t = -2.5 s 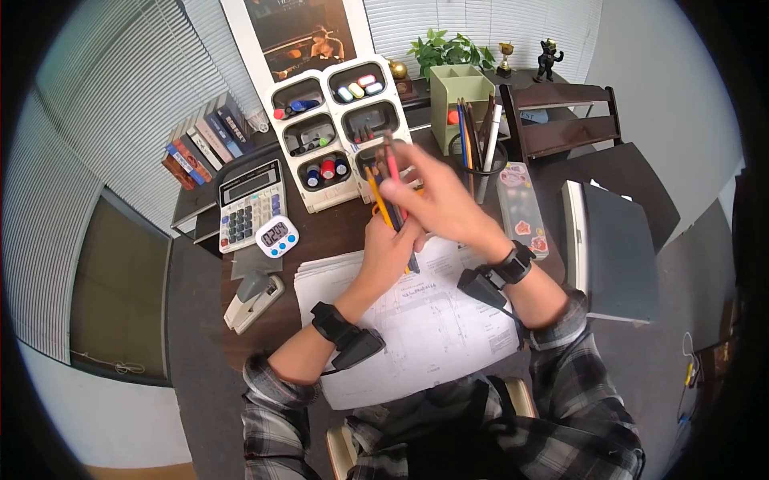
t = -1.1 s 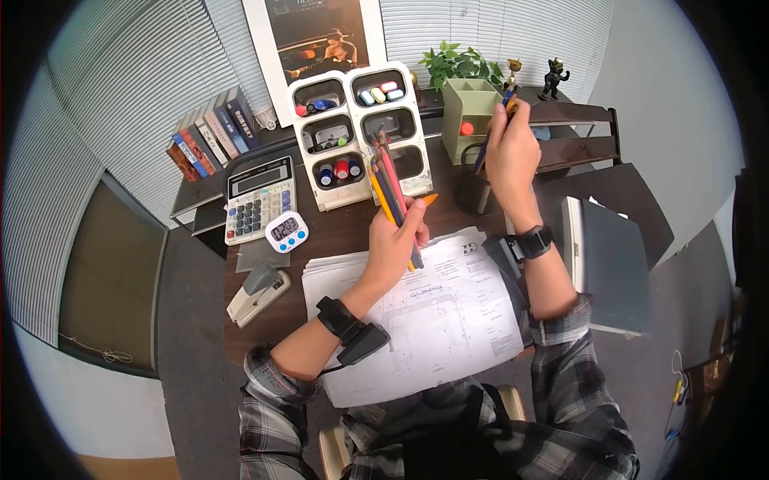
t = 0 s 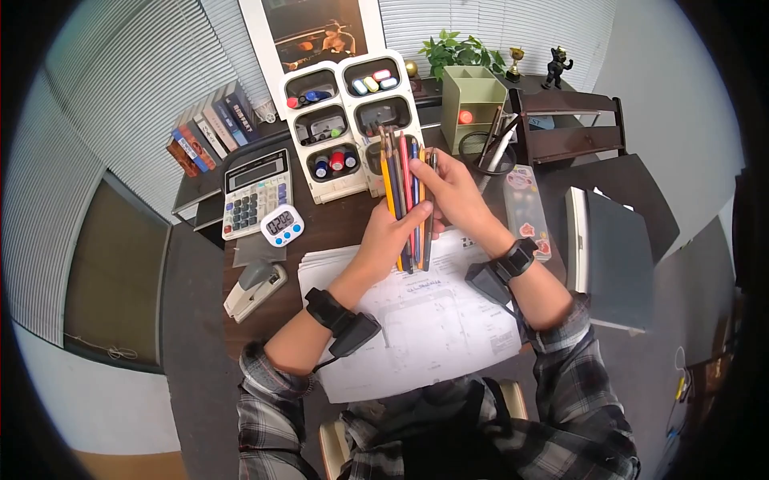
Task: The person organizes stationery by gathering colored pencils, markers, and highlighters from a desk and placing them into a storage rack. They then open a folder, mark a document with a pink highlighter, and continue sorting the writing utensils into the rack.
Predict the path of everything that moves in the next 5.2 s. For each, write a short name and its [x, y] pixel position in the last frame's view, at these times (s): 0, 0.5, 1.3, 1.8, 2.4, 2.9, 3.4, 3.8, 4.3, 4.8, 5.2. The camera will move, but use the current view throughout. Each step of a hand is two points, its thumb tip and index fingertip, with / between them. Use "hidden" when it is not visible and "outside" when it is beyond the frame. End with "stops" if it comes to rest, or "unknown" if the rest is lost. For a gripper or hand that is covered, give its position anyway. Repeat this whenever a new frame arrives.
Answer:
left hand: [427, 204]/[432, 204] [423, 204]/[431, 204] [424, 202]/[432, 199] [418, 201]/[427, 202] [419, 198]/[425, 193] [415, 194]/[424, 198] [419, 197]/[429, 199] [424, 200]/[431, 205] [418, 191]/[431, 201] [418, 193]/[430, 209] [411, 190]/[421, 209]
right hand: [416, 161]/[414, 175] [411, 167]/[406, 190] [424, 156]/[411, 186] [409, 176]/[410, 205] [443, 141]/[428, 159] [419, 163]/[420, 177] [411, 173]/[412, 190] [420, 160]/[419, 177] [423, 156]/[422, 174] [414, 170]/[420, 187] [430, 159]/[424, 178]

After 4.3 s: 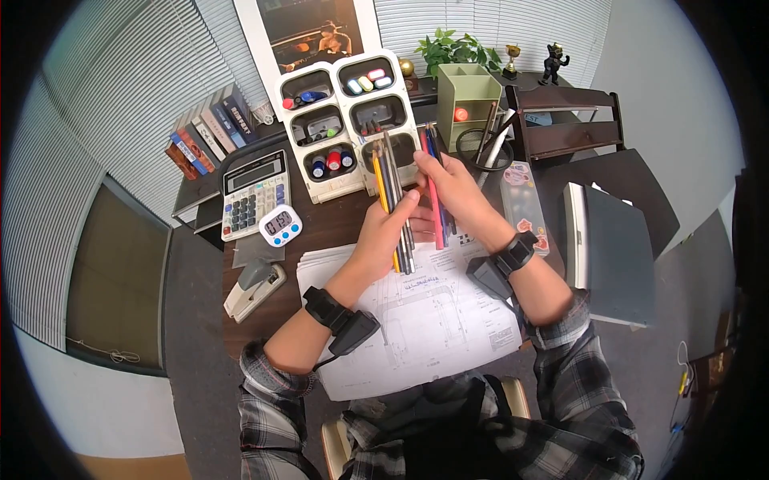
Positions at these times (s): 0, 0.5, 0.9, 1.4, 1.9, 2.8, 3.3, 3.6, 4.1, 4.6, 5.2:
left hand: [414, 189]/[427, 198] [413, 190]/[427, 206] [407, 188]/[417, 207] [396, 187]/[409, 201] [410, 190]/[415, 203] [406, 190]/[418, 195] [408, 188]/[421, 191] [412, 191]/[426, 196] [414, 193]/[426, 196] [411, 192]/[423, 201] [415, 194]/[421, 213]
right hand: [418, 153]/[418, 172] [410, 168]/[416, 184] [426, 157]/[419, 175] [404, 174]/[408, 189] [430, 145]/[427, 155] [406, 171]/[415, 184] [420, 158]/[419, 170] [421, 150]/[422, 166] [414, 160]/[421, 173] [419, 153]/[421, 172] [410, 170]/[408, 174]

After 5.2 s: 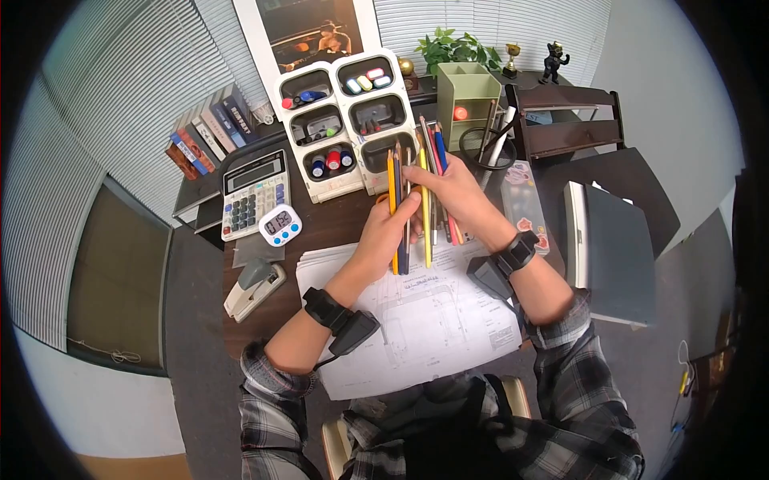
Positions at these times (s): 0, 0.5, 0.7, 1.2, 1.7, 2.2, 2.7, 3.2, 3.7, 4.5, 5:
left hand: [415, 193]/[421, 212] [412, 189]/[418, 218] [413, 191]/[414, 225] [414, 190]/[419, 218] [408, 192]/[422, 203] [412, 192]/[421, 210] [414, 196]/[430, 205] [416, 195]/[432, 209] [426, 203]/[430, 216] [436, 215]/[422, 200] [428, 206]/[423, 192]
right hand: [410, 169]/[408, 173] [411, 171]/[405, 173] [408, 170]/[404, 170] [411, 170]/[407, 169] [414, 163]/[410, 162] [408, 169]/[405, 166] [412, 163]/[413, 163] [407, 171]/[409, 170] [410, 164]/[406, 169] [419, 154]/[402, 169] [413, 155]/[389, 181]

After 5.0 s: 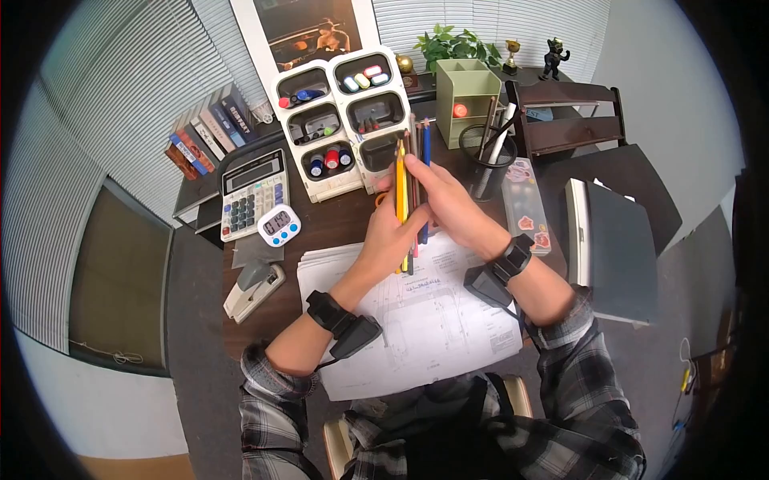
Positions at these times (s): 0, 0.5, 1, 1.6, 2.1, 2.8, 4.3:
bunch of colored pencils: [410, 197] [401, 202] [331, 179] [348, 177] [343, 171] [415, 199] [497, 119]
left hand: [428, 206]/[423, 191] [423, 202]/[418, 208] [354, 162]/[356, 176] [380, 175]/[378, 183] [377, 172]/[376, 184] [437, 221]/[431, 220] [442, 228]/[444, 226]
right hand: [412, 154]/[388, 180] [406, 160]/[380, 188] [396, 175]/[374, 214] [393, 181]/[365, 200] [393, 183]/[363, 204] [395, 184]/[390, 188] [480, 85]/[486, 93]

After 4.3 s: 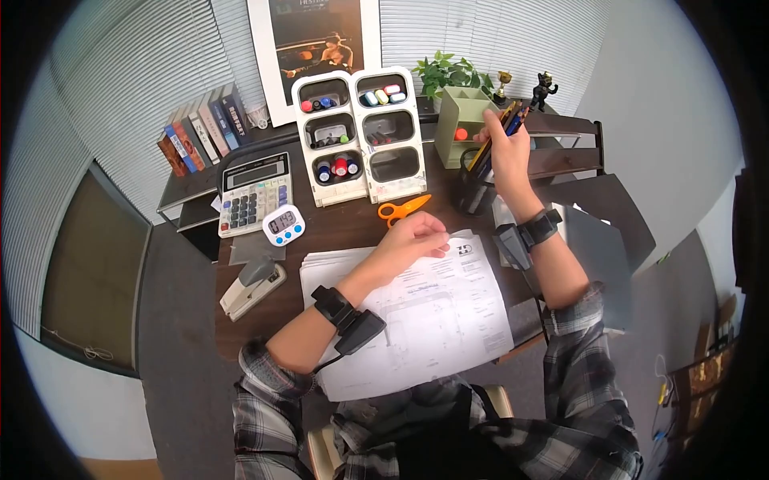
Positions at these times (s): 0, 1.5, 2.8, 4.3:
bunch of colored pencils: [496, 144] [480, 156] stops
left hand: [444, 236]/[444, 235] [444, 238]/[443, 237] [352, 165]/[349, 163] [346, 187]/[348, 167]
right hand: [486, 113]/[489, 121] [470, 137]/[491, 127] [364, 172]/[365, 151] [369, 193]/[363, 171]

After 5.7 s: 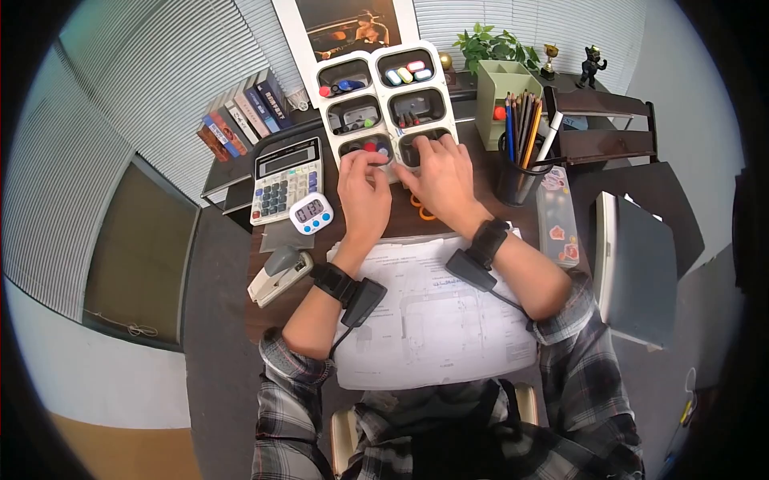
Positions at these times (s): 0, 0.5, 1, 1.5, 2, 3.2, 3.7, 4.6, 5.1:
left hand: [377, 171]/[383, 160] [385, 174]/[389, 164] [390, 180]/[387, 162] [387, 180]/[386, 162] [386, 180]/[385, 160] [393, 180]/[388, 165] [396, 182]/[391, 167] [376, 163]/[369, 150] [343, 151]/[325, 141]
right hand: [400, 166]/[420, 148] [401, 170]/[418, 159] [412, 165]/[417, 154] [409, 167]/[416, 152] [407, 169]/[420, 159] [409, 168]/[418, 159] [409, 162]/[418, 156] [424, 132]/[436, 129] [436, 130]/[462, 109]

